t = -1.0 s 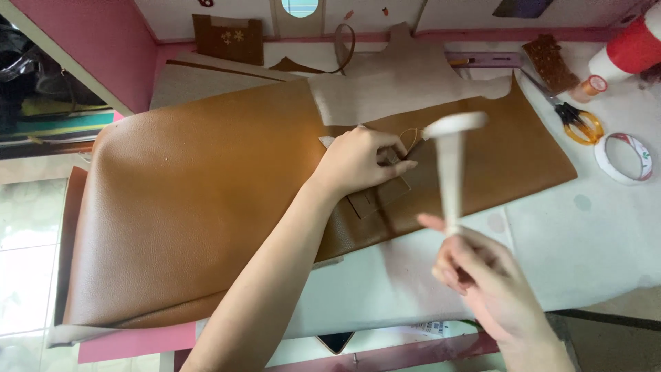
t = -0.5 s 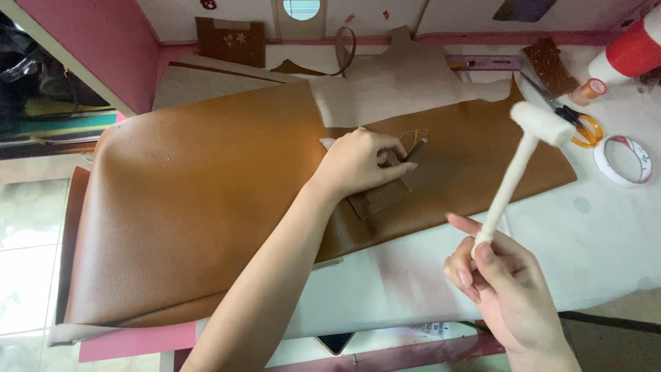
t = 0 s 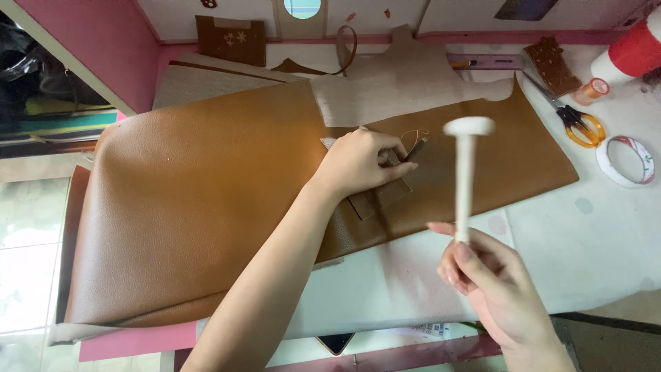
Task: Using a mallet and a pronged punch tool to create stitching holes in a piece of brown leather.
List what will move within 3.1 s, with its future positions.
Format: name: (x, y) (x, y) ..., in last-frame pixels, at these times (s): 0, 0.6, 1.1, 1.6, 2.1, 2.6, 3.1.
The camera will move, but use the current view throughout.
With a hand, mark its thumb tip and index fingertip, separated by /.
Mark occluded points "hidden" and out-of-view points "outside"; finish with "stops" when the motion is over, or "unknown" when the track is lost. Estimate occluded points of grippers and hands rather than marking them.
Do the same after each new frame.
white mallet: (466, 170) (467, 174) (446, 174) (477, 105) (462, 101) (455, 104) (461, 112)
right hand: (460, 246)/(431, 228) (448, 247)/(421, 233) (453, 238)/(447, 272) (550, 89)/(539, 95) (507, 81)/(506, 85) (514, 78)/(511, 82) (506, 83)/(503, 81)

